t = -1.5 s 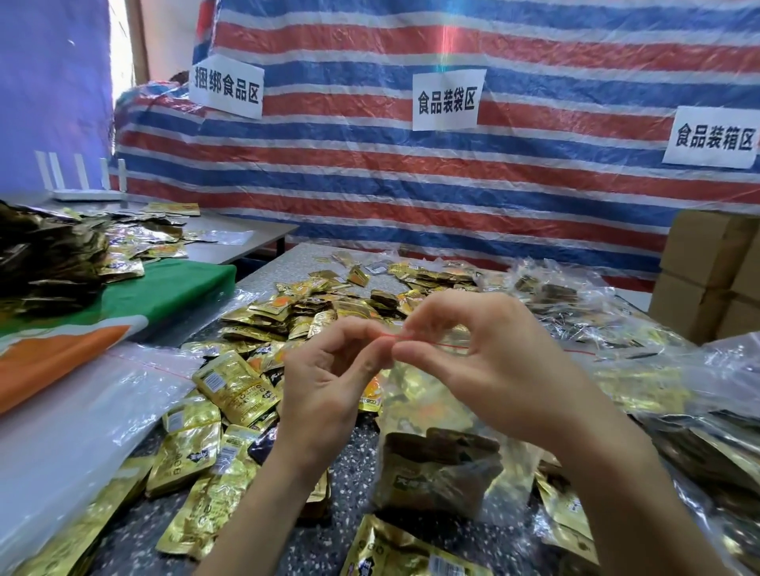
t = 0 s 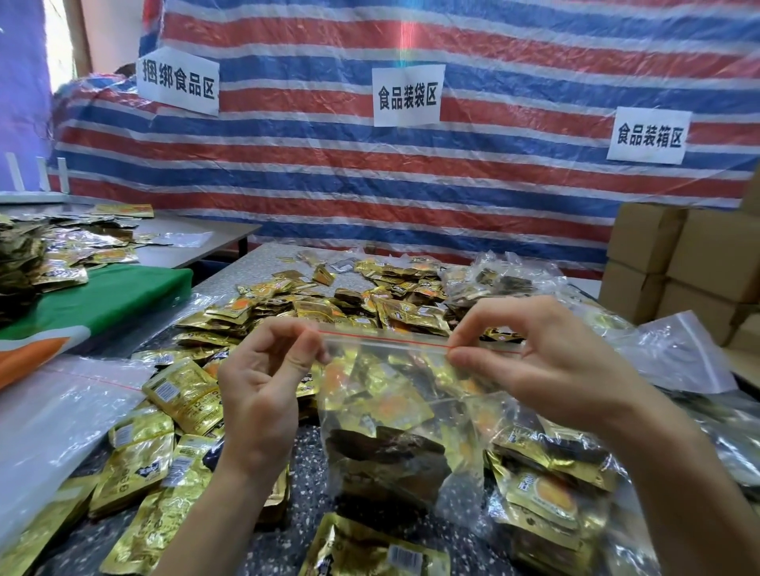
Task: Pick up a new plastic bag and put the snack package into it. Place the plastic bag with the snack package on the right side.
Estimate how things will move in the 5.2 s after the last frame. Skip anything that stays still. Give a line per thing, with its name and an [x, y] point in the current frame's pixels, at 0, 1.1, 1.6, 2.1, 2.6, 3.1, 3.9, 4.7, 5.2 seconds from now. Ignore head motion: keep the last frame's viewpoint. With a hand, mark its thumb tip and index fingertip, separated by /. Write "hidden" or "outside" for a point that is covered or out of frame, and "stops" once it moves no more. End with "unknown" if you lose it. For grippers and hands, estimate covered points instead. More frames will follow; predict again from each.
clear zip bag filled with gold snack packets: [398, 428] [398, 428] [419, 425] [646, 305] [682, 339] [686, 361] [641, 369] stops
clear zip bag with red seal line: hidden hidden hidden hidden hidden hidden outside [172, 413] [322, 485]
left hand: [316, 334]/[324, 336] [321, 332]/[331, 342] [331, 311]/[337, 313] [453, 372]/[459, 353] [389, 416]/[402, 404] [350, 413]/[363, 407] [173, 423]/[169, 407] [140, 379]/[149, 381] [337, 537]/[340, 526]
right hand: [445, 358]/[439, 354] [509, 391]/[514, 386] [383, 473]/[391, 435] [627, 308]/[651, 313] [668, 343]/[699, 348] [687, 380]/outside [363, 446]/[357, 434] [371, 420]/[368, 447] [371, 464]/[369, 482]

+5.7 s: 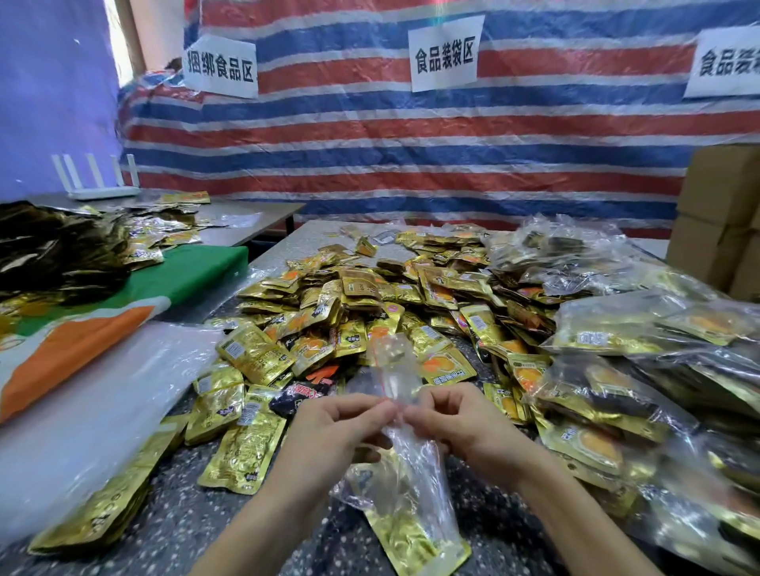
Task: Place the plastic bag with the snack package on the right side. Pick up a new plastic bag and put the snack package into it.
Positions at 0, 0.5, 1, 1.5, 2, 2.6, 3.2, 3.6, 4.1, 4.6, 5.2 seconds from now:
clear zip bag with red seal line: [398, 445] [413, 452] [388, 410] [416, 384] [400, 350] [382, 339] [382, 363] [404, 392] [398, 385] [423, 372] [410, 346]
bundle of gold snack packets: [384, 327] [384, 327] [384, 327] [384, 327] hidden hidden [462, 298] [494, 277] [438, 337] [422, 345] [414, 385]
left hand: [397, 407]/[407, 412] [407, 406]/[389, 431] [389, 335]/[380, 336] [428, 430]/[420, 359] [400, 388]/[384, 333] [387, 374]/[376, 328] [361, 356]/[396, 348] [387, 364]/[413, 373] [382, 347]/[395, 358] [389, 350]/[392, 337] [367, 293]/[373, 285]
right hand: [395, 415]/[425, 435] [400, 421]/[410, 429] [422, 400]/[435, 426] [447, 348]/[427, 385] [441, 346]/[432, 368] unknown

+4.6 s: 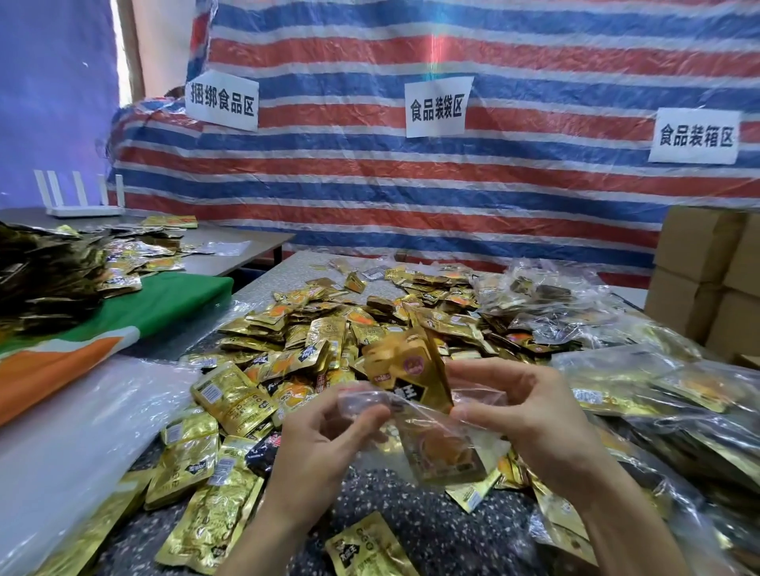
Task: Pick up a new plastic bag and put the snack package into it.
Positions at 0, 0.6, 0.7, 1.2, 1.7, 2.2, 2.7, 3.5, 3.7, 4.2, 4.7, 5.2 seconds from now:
clear zip bag with red seal line: [422, 437] [412, 412] [409, 400] [374, 433] [358, 433] [375, 444] [375, 458] [380, 461] [371, 463] [439, 413] [422, 434] [419, 447]
bundle of gold snack packets: [422, 406] [415, 457] [417, 447] [384, 462] [375, 472] [380, 473] [375, 485] [385, 501] [367, 500] [446, 451] [422, 480] [418, 510]
bundle of gold snack packets: hidden hidden hidden [426, 397] [423, 376] [471, 288] [442, 313] [476, 328] [480, 339] [451, 280] [443, 331] [436, 454]
left hand: [386, 411]/[389, 395] [371, 357]/[373, 341] [363, 335]/[365, 324] [344, 359]/[350, 358] [309, 354]/[321, 359] [364, 385]/[351, 363] [374, 375]/[365, 358] [390, 313]/[389, 343] [386, 316]/[388, 348] [408, 325]/[411, 343] [390, 312]/[391, 318] [389, 295]/[393, 312]
right hand: [454, 423]/[444, 367] [481, 320]/[471, 316] [484, 305]/[472, 301] [394, 411]/[408, 375] [430, 359]/[429, 377] [487, 295]/[439, 284] [498, 289]/[465, 298] [433, 292]/[415, 340] [450, 310]/[428, 360] [524, 233]/[505, 287] [482, 259]/[478, 310] [432, 338]/[415, 334]

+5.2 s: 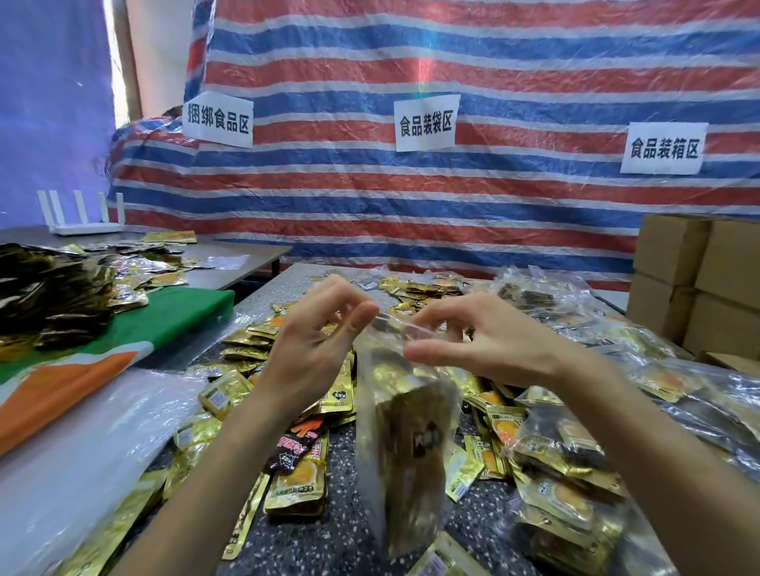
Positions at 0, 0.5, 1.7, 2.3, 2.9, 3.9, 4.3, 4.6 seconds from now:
clear zip bag with red seal line: [404, 433] [369, 451] [405, 413] [389, 414] [389, 405] [374, 425] [380, 418] [369, 419]
bundle of gold snack packets: [401, 481] [369, 486] [416, 452] [397, 461] [393, 450] [370, 445] [375, 442] [357, 451]
bundle of gold snack packets: [418, 439] [376, 451] [411, 413] [402, 413] [402, 402] [379, 421] [391, 421] [371, 427]
left hand: [377, 306]/[380, 321] [382, 311]/[386, 329] [368, 390]/[367, 366] [334, 324]/[352, 341] [331, 321]/[339, 334] [359, 347]/[365, 360] [350, 334]/[358, 346] [338, 330]/[340, 327]
right hand: [412, 341]/[401, 339] [401, 365]/[387, 362] [448, 332]/[440, 340] [449, 341]/[439, 342] [460, 331]/[443, 331] [355, 379]/[363, 375] [356, 353]/[359, 356] [339, 336]/[350, 340]

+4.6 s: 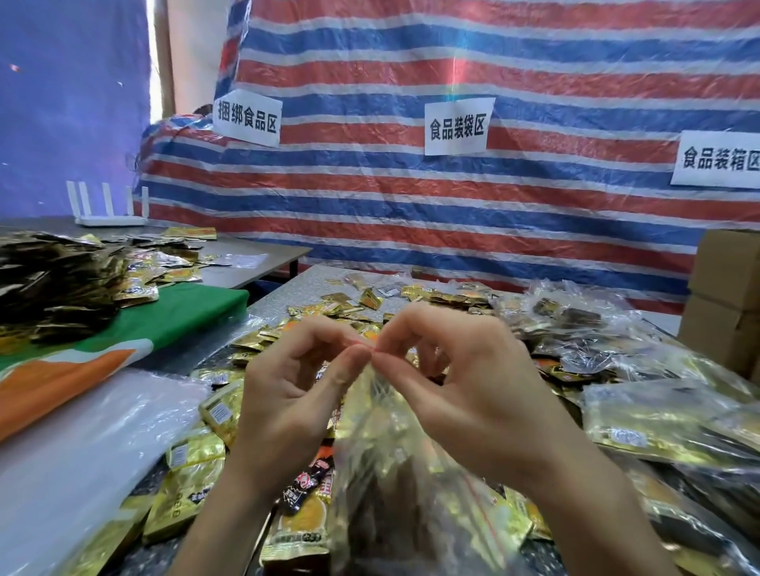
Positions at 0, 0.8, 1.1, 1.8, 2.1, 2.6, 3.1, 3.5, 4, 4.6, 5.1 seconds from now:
clear zip bag with red seal line: [404, 475] [405, 484] [399, 490] [385, 453] [380, 447] [379, 448] [410, 435] [433, 474] [435, 477] [433, 470] [450, 496]
bundle of gold snack packets: [386, 523] [385, 526] [387, 537] [367, 516] [361, 516] [361, 513] [395, 490] [418, 514] [412, 516] [410, 509] [430, 535]
bundle of gold snack packets: [406, 487] [397, 484] [405, 498] [397, 457] [388, 447] [383, 445] [427, 445] [453, 487] [450, 484] [448, 480] [455, 486]
left hand: [367, 350]/[368, 345] [369, 364]/[375, 371] [369, 358]/[370, 367] [323, 333]/[325, 344] [304, 327]/[312, 332] [317, 329]/[324, 333] [354, 355]/[344, 310] [472, 380]/[483, 362] [494, 406]/[490, 380] [474, 379]/[474, 376] [475, 375]/[476, 377]
right hand: [367, 357]/[381, 363] [368, 381]/[385, 385] [368, 372]/[386, 385] [409, 387]/[415, 401] [449, 393]/[449, 398] [480, 410]/[469, 407] [485, 384]/[485, 343] [478, 396]/[485, 366] [494, 407]/[505, 367] [478, 387]/[488, 355] [469, 383]/[474, 362]

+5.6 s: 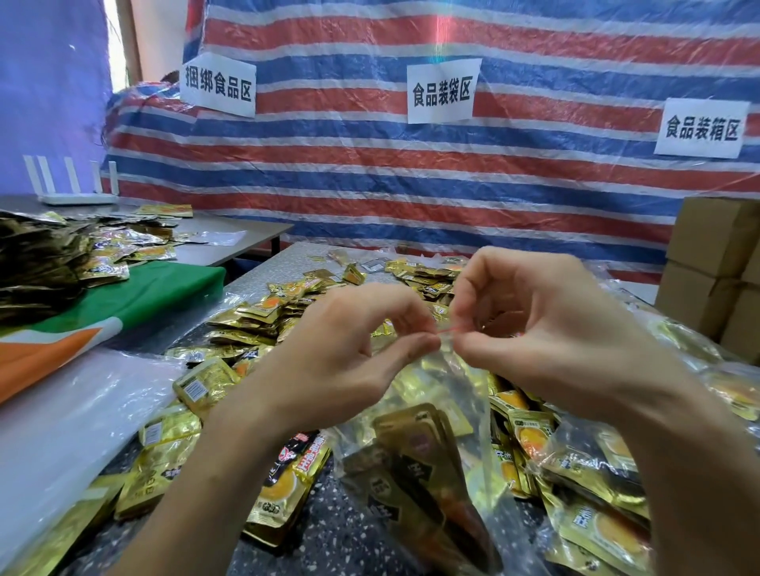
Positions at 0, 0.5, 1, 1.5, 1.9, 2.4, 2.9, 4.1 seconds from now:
clear zip bag with red seal line: [422, 461] [430, 436] [426, 440] [432, 445] [422, 443] [436, 439] [431, 433] [394, 439]
bundle of gold snack packets: [398, 508] [410, 494] [403, 497] [411, 500] [402, 493] [417, 488] [427, 492] [392, 496]
bundle of gold snack packets: [425, 454] [434, 442] [431, 443] [435, 442] [420, 432] [450, 443] [420, 421] [409, 428]
left hand: [441, 341]/[436, 344] [434, 348]/[423, 350] [412, 355]/[407, 354] [422, 361]/[408, 357] [396, 363]/[371, 366] [382, 359]/[380, 343] [378, 336]/[381, 339] [379, 324]/[387, 337]
right hand: [449, 342]/[457, 324] [468, 332]/[470, 311] [449, 348]/[463, 357] [441, 346]/[447, 352] [428, 362]/[429, 337] [429, 356]/[446, 351] [398, 348]/[400, 323] [396, 361]/[410, 366]

